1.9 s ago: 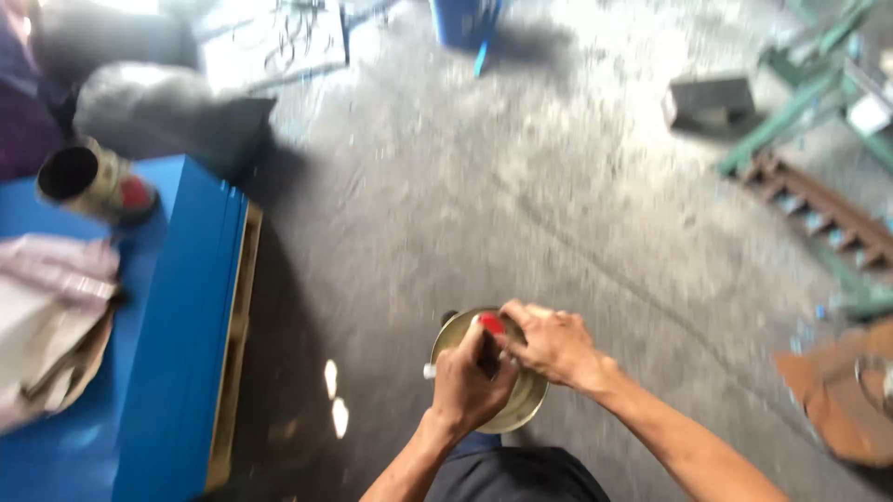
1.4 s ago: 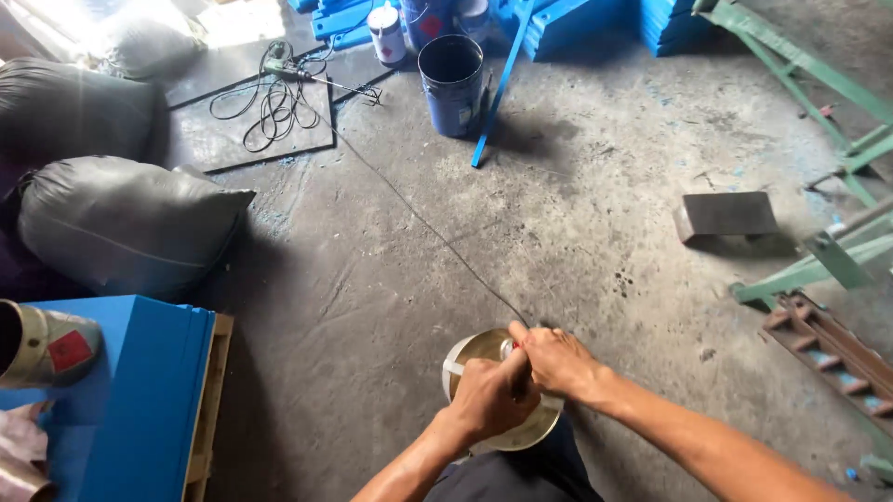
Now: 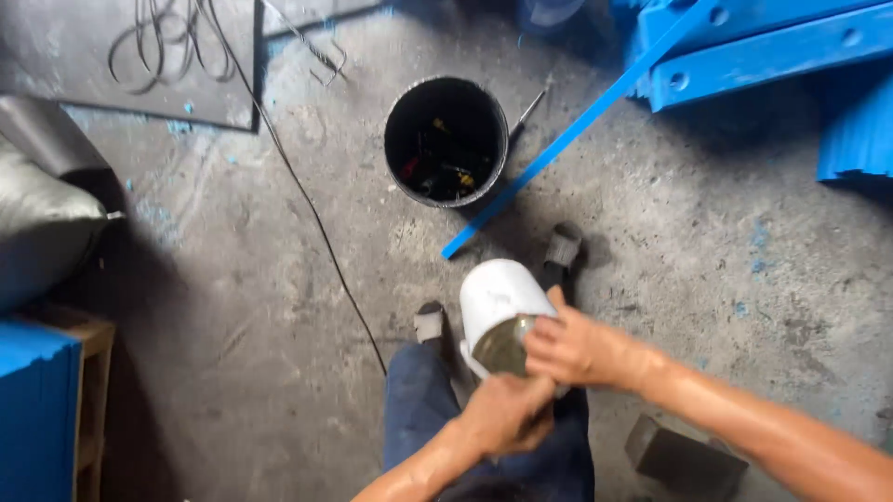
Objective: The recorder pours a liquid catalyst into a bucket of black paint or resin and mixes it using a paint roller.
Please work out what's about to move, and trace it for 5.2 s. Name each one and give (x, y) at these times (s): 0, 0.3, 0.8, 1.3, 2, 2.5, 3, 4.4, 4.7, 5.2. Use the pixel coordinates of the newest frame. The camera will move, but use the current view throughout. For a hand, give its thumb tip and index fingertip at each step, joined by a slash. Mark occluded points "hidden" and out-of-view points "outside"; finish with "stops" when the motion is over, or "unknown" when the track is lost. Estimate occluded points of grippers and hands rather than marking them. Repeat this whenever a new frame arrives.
white metal can with gold lid: (508, 321) (517, 275) (543, 273) (562, 272) (527, 186) (510, 189) (506, 189) (536, 205) (529, 200) (502, 183)
red screw cap: hidden (635, 173) (714, 62) (719, 81) stops
left hand: (550, 408)/(539, 395) (534, 345)/(517, 333) unknown
right hand: (550, 348)/(538, 334) (620, 203)/(633, 182) (711, 94)/(732, 62) (607, 221)/(596, 226) (643, 212)/(647, 223) (637, 224)/(639, 231) (633, 227)/(635, 234) (671, 255)/(668, 265) (656, 245)/(651, 254) (621, 224)/(618, 229)

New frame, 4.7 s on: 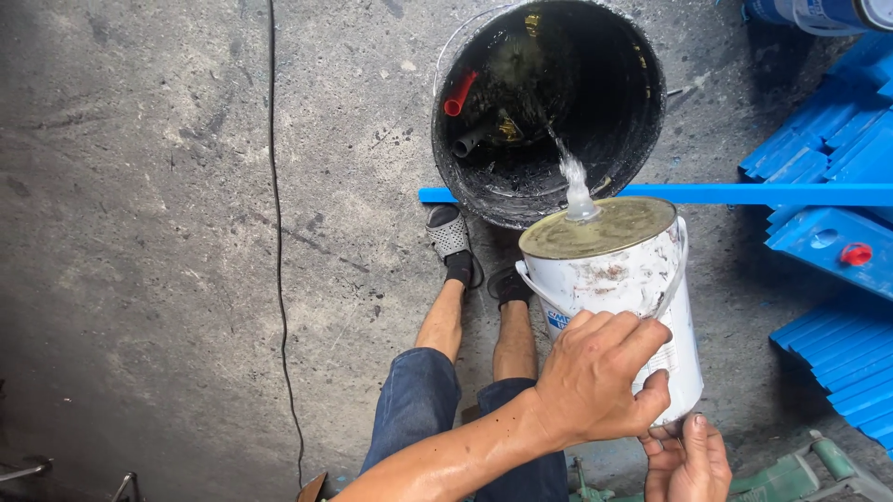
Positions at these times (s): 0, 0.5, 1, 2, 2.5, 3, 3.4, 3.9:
white metal can with gold lid: (614, 304) (608, 283) (596, 279) (595, 282) (597, 280) (592, 271) (595, 275) (591, 293)
left hand: (658, 377)/(653, 346) (659, 358)/(651, 325) (650, 353)/(642, 324) (657, 359)/(650, 332) (659, 365)/(651, 338) (661, 364)/(652, 337) (666, 364)/(655, 337) (655, 354)/(648, 323)
right hand: (700, 420)/(683, 414) (699, 405)/(684, 395) (695, 400)/(678, 390) (686, 409)/(661, 400) (684, 405)/(657, 394) (679, 397)/(652, 385) (679, 399)/(652, 390) (672, 414)/(643, 401)

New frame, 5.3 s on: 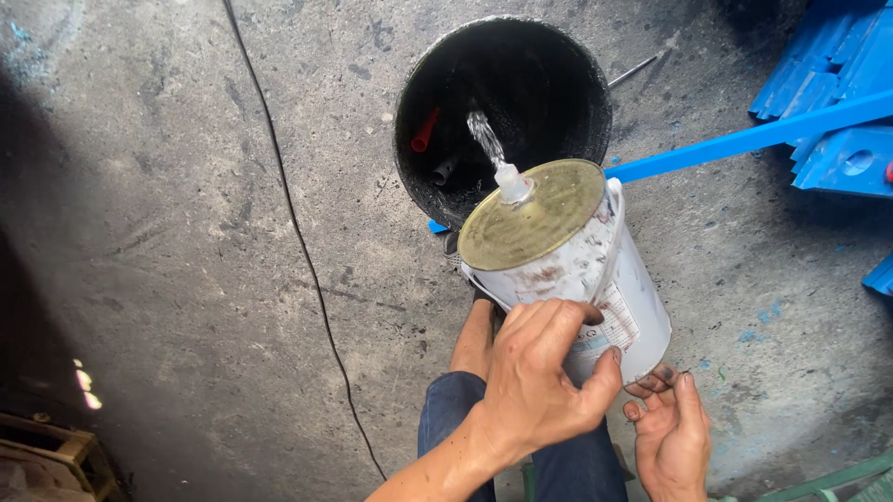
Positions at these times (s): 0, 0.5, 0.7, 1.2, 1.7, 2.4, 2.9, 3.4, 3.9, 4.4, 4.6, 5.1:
white metal can with gold lid: (562, 272) (592, 285) (604, 308) (818, 287) (800, 234) (777, 218) stops
red screw cap: (890, 173) (890, 173) (890, 173) (890, 173) outside (823, 225) (802, 221) (817, 221) (815, 226) (813, 231) (817, 231) (807, 233)
left hand: (610, 358)/(595, 324) (701, 444)/(686, 401) (743, 468)/(730, 422) (815, 392)/(819, 360) (752, 329)/(770, 306) (570, 324)/(563, 307) (563, 340)/(556, 323) (566, 337)/(560, 322) (570, 332)/(567, 322) (582, 332)/(579, 326) (578, 333)/(575, 327) (566, 331)/(564, 327)
right hand: (690, 380)/(658, 371) (674, 333)/(642, 326) (653, 319)/(625, 314) (769, 337)/(753, 332) (871, 183)/outside (810, 226)/(819, 218) (803, 219)/(803, 214) (799, 227)/(822, 209) (822, 236)/(816, 225) (788, 220)/(801, 233) (809, 226)/(824, 225) (813, 227)/(815, 225)

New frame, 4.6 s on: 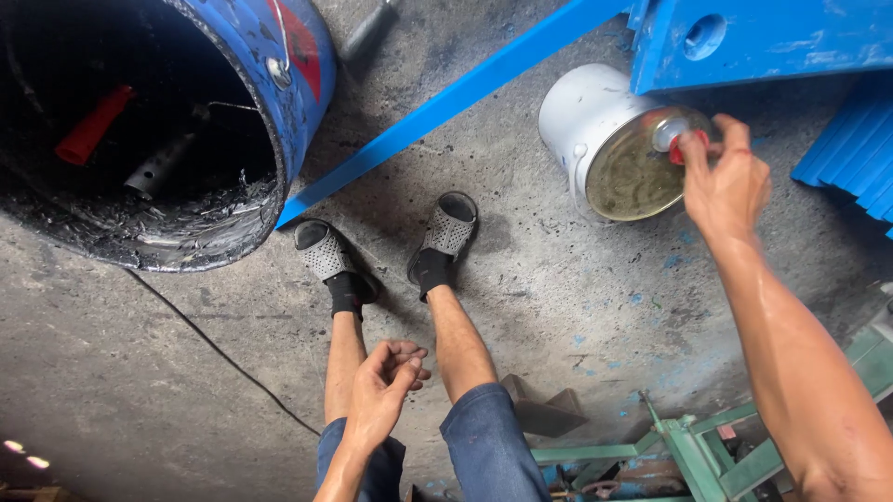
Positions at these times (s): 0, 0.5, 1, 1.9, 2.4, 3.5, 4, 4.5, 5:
red screw cap: (688, 146) (684, 145) (662, 153) hidden hidden hidden hidden hidden hidden
red-handled paint roller: (93, 125) (93, 125) (93, 125) (93, 125) (93, 125) (271, 168) (267, 167) (205, 215) (184, 226)
grey-handled paint tool: (159, 163) (159, 163) (159, 163) (272, 236) (320, 119) hidden hidden hidden hidden
left hand: (414, 361)/(416, 350) (400, 363)/(403, 354) (340, 375)/(344, 363) (148, 351)/(172, 346) (169, 335)/(192, 330) (207, 333)/(225, 328) (210, 318)/(222, 317) (196, 313)/(208, 311) (207, 311)/(220, 308)
right hand: (676, 142)/(699, 132) (691, 135)/(692, 132) (659, 200)/(658, 197) (260, 214)/(285, 200) (306, 100)/(319, 94) (319, 173)/(338, 166) (330, 165)/(350, 162) (317, 215)/(333, 199) (326, 226)/(338, 211)

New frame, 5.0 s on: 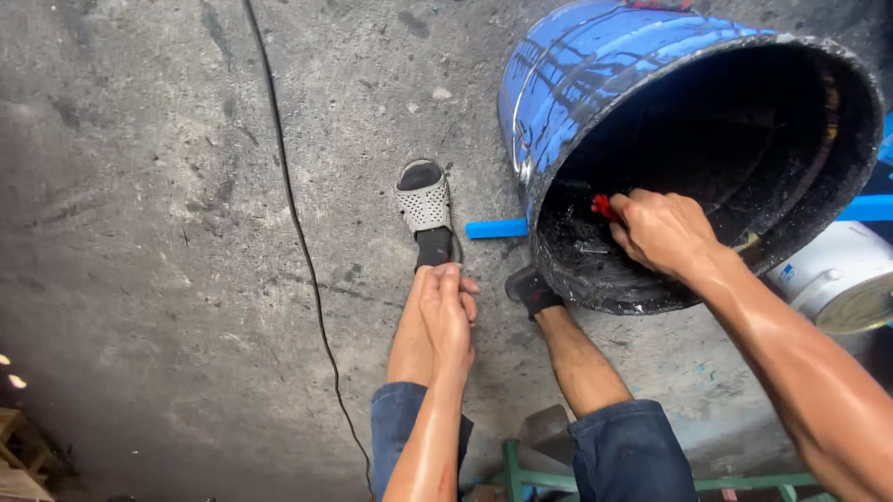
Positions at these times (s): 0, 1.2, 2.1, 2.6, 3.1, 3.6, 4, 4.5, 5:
red-handled paint roller: (604, 205) (593, 153) (569, 190) (589, 158) (572, 167) (626, 226) (578, 183) (580, 181) (577, 199)
left hand: (450, 273)/(459, 273) (488, 276)/(497, 273) (485, 277)/(497, 289) (445, 283)/(461, 297) (440, 281)/(458, 299) (449, 277)/(467, 296) (446, 280)/(464, 297) (445, 276)/(462, 294) (444, 271)/(462, 290)
right hand: (613, 227)/(620, 216) (586, 171)/(592, 170) (582, 207)/(586, 195) (615, 182)/(629, 174) (586, 185)/(592, 182) (654, 248)/(652, 239) (595, 197)/(601, 201) (595, 198)/(598, 188) (612, 221)/(613, 216)

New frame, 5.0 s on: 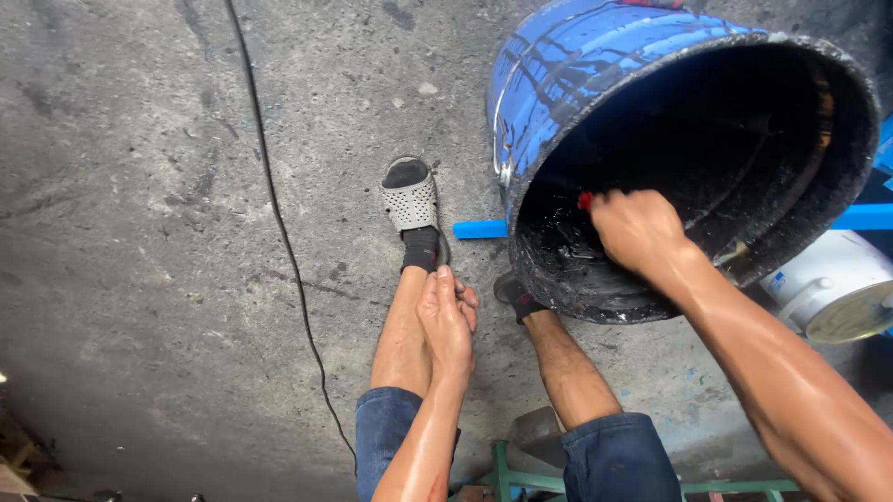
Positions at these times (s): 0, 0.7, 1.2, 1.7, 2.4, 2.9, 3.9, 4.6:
red-handled paint roller: (587, 201) (615, 224) (597, 172) (594, 163) (597, 150) (580, 163) (590, 210) (628, 226)
left hand: (441, 270)/(459, 290) (437, 274)/(458, 291) (445, 276)/(465, 292) (456, 277)/(473, 296) (468, 274)/(485, 295) (471, 268)/(488, 288) (454, 266)/(474, 284) (450, 258)/(471, 280)
right hand: (613, 224)/(615, 218) (639, 234)/(640, 227) (615, 199)/(626, 188) (589, 179)/(601, 181) (593, 150)/(612, 158) (588, 190)/(592, 169) (622, 224)/(621, 217) (659, 241)/(651, 226)

